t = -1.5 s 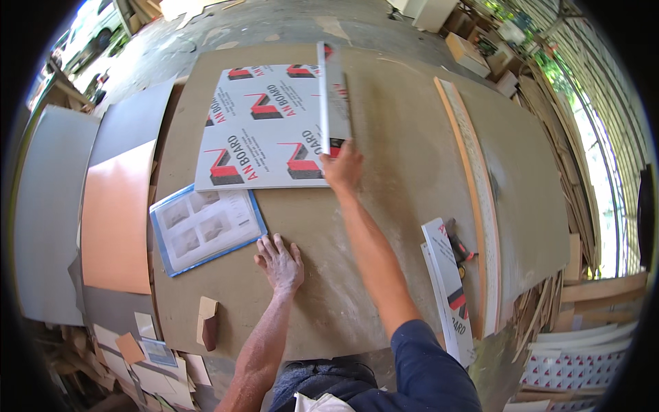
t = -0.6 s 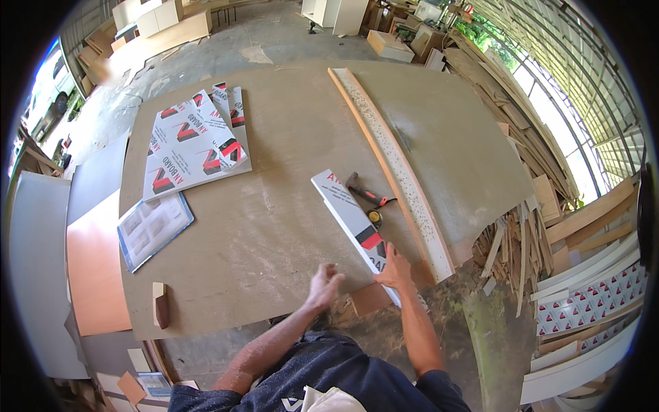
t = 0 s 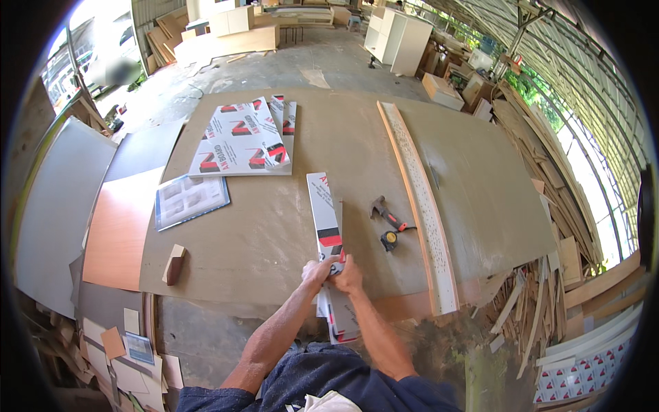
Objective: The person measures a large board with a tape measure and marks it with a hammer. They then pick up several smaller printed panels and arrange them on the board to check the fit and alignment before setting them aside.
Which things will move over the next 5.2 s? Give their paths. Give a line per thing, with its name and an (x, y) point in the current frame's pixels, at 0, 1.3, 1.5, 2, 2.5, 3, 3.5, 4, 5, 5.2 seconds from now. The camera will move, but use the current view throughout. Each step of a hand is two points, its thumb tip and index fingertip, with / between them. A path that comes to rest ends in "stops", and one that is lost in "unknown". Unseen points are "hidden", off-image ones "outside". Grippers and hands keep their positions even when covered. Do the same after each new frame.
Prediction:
claw hammer with red and black handle: (389, 215) (389, 215) (389, 215) (379, 212) (447, 268) (478, 316) (477, 297) (494, 286) (428, 220) (413, 205)
black and yellow tape measure: (389, 240) (389, 240) (389, 240) (389, 240) (389, 240) (351, 247) (322, 260) stops
long wooden T-shaped saw fence: (422, 201) (422, 201) (422, 201) (422, 201) (422, 201) (422, 201) (422, 201) (399, 210) (398, 208) (395, 203)
stack of long printed board strips: (331, 247) (223, 251) stops
left hand: (336, 259)/(325, 270) (225, 267)/(215, 263) (216, 261)/(216, 264) (242, 263)/(229, 252) (383, 258)/(380, 232) (358, 258)/(350, 241) (382, 274)/(365, 259) (430, 281)/(406, 268) (421, 281)/(412, 264) (420, 285)/(405, 266)
right hand: (323, 275)/(343, 260) (353, 275)/(355, 270) (377, 258)/(380, 255) (376, 221)/(381, 213) (436, 272)/(443, 271) (481, 303)/(477, 307) (468, 290)/(470, 289) (481, 283)/(475, 280) (427, 211)/(424, 214) (414, 199)/(410, 201)

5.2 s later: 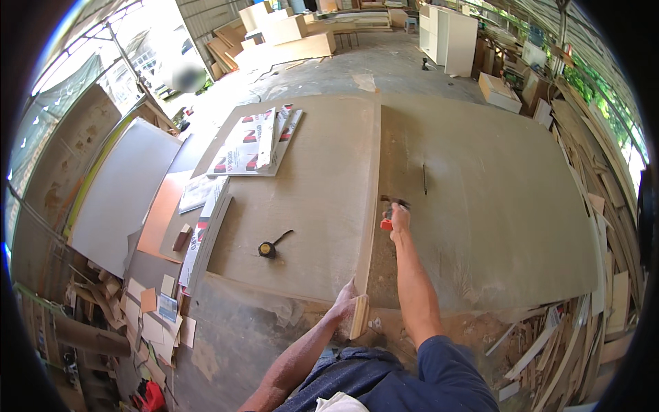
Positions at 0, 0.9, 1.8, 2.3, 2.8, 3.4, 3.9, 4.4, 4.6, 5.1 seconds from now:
claw hammer with red and black handle: (391, 210) (389, 231) (351, 227) (359, 271) (375, 285) (323, 263) (310, 252) (308, 247) (329, 250) (333, 257)
black and yellow tape measure: (267, 249) (267, 249) (267, 249) (267, 249) (267, 249) (239, 252) (252, 330) (248, 326) (246, 314) (344, 265)
long wooden T-shaped saw fence: (371, 206) (337, 232) (317, 249) (312, 204) (318, 204) (321, 201) (304, 199) (299, 202) (294, 195) (294, 195)
left hand: (368, 298)/(362, 274) (282, 358)/(289, 337) (267, 385)/(273, 366) (303, 303)/(297, 272) (291, 267)/(281, 255) (248, 257)/(246, 247) (256, 333)/(265, 331) (256, 326)/(259, 326) (253, 321)/(256, 315) (335, 263)/(339, 253)
right hand: (396, 204)/(392, 206) (392, 223)/(399, 223) (356, 223)/(363, 218) (357, 271)/(360, 258) (366, 289)/(370, 283) (312, 269)/(330, 257) (303, 261)/(316, 248) (300, 252)/(315, 241) (320, 261)/(332, 249) (335, 289)/(352, 255)

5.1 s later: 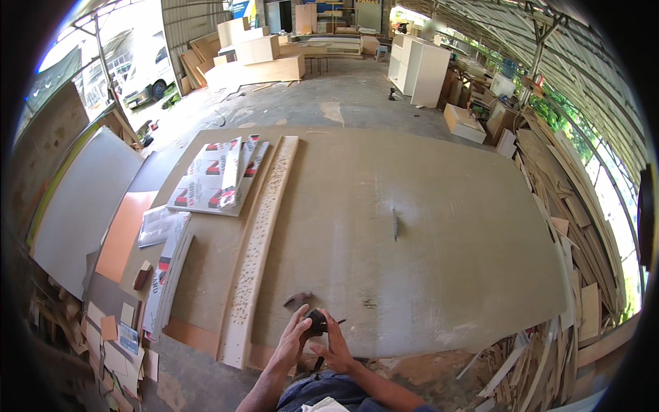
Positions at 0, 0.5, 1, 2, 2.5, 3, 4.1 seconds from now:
black and yellow tape measure: (316, 322) (362, 327) (363, 311) (433, 240) (428, 244) (426, 239) (426, 239)
long wooden T-shaped saw fence: (257, 242) (257, 242) (257, 242) (257, 242) (256, 227) (246, 237) (245, 235)
left hand: (306, 320)/(308, 308) (355, 332)/(356, 324) (356, 317)/(366, 305) (269, 226)/(271, 224) (261, 241)/(250, 224) (243, 324)/(213, 298) (238, 322)/(211, 298)
right hand: (309, 346)/(323, 311) (350, 339)/(363, 314) (354, 319)/(360, 303) (427, 246)/(427, 240) (418, 243)/(418, 238) stops

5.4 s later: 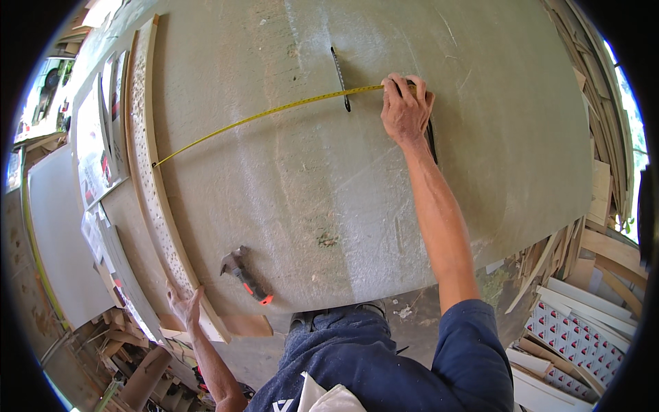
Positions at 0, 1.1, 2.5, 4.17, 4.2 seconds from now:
black and yellow tape measure: (405, 89) (405, 90) (404, 90) (171, 286) (166, 292)
long wooden T-shaped saw fence: (147, 183) (144, 179) (142, 180) (191, 158) (191, 158)
left hand: (199, 290)/(165, 280) (197, 290)/(164, 281) (196, 290)/(164, 283) (218, 256)/(192, 254) (220, 252)/(195, 251)
right hand: (388, 91)/(386, 84) (385, 94)/(383, 84) (385, 94)/(383, 85) (185, 282)/(172, 274) (181, 286)/(167, 279)

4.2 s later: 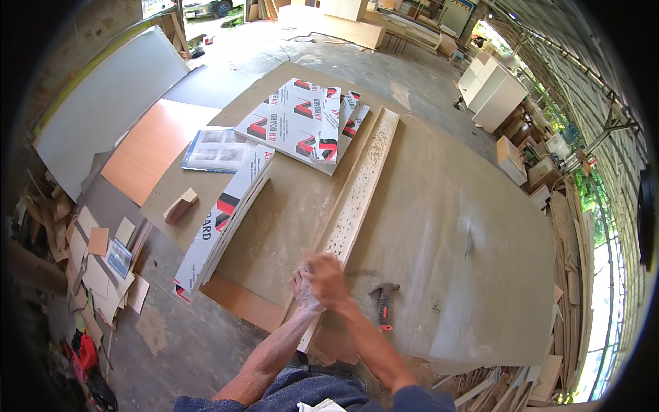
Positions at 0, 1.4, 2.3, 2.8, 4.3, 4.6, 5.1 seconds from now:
claw hammer with red and black handle: (384, 305) (384, 267) (381, 241) (382, 185) (311, 211) stops
black and yellow tape measure: (317, 268) (264, 262) stops
pair of short printed board strips: (332, 125) (332, 125) (332, 125) (332, 125) (332, 125) (332, 125) (350, 119)
left hand: (331, 285)/(311, 267) (349, 282)/(344, 249) (348, 282)/(344, 249) (346, 284)/(342, 251) (349, 286)/(345, 257) (351, 285)/(348, 254) (353, 285)/(349, 251)
right hand: (314, 276)/(314, 262) (386, 279)/(375, 282) (366, 250)/(373, 252) (376, 195)/(380, 209) (312, 204)/(327, 194) (323, 149)/(349, 136) (339, 148)/(354, 142)

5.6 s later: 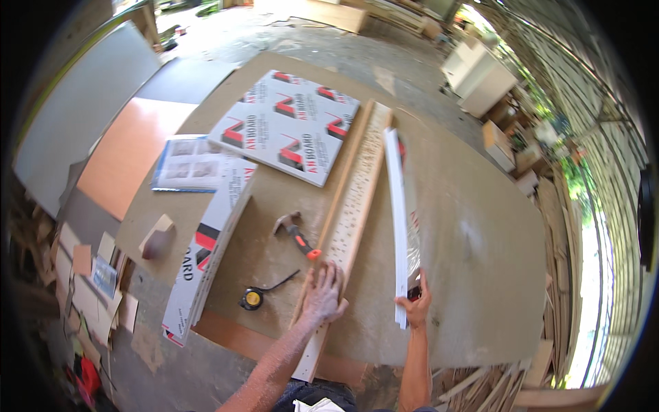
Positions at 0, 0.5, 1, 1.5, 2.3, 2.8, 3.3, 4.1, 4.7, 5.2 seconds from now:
pair of short printed board strips: (405, 221) (398, 302) (395, 283) (398, 276) (400, 278) (399, 279) (407, 280) stops
single long printed board strip: hidden hidden hidden hidden hidden hidden (206, 244) (200, 230) (407, 338) (407, 331)
left hand: (344, 301)/(336, 267) (336, 297)/(332, 266) (348, 323)/(348, 300) (352, 330)/(358, 306) (370, 292)/(382, 274) (366, 292)/(375, 271) (262, 258)/(246, 240) (201, 257)/(180, 243) (386, 350)/(398, 325) (390, 339)/(404, 318)
right hand: (397, 299)/(418, 270) (423, 365)/(435, 337) (444, 311)/(442, 288) (447, 299)/(444, 270) (453, 290)/(459, 288) (451, 296)/(457, 288) (459, 318)/(463, 313) (444, 343)/(446, 339) (470, 353)/(464, 341) (459, 337)/(458, 333)

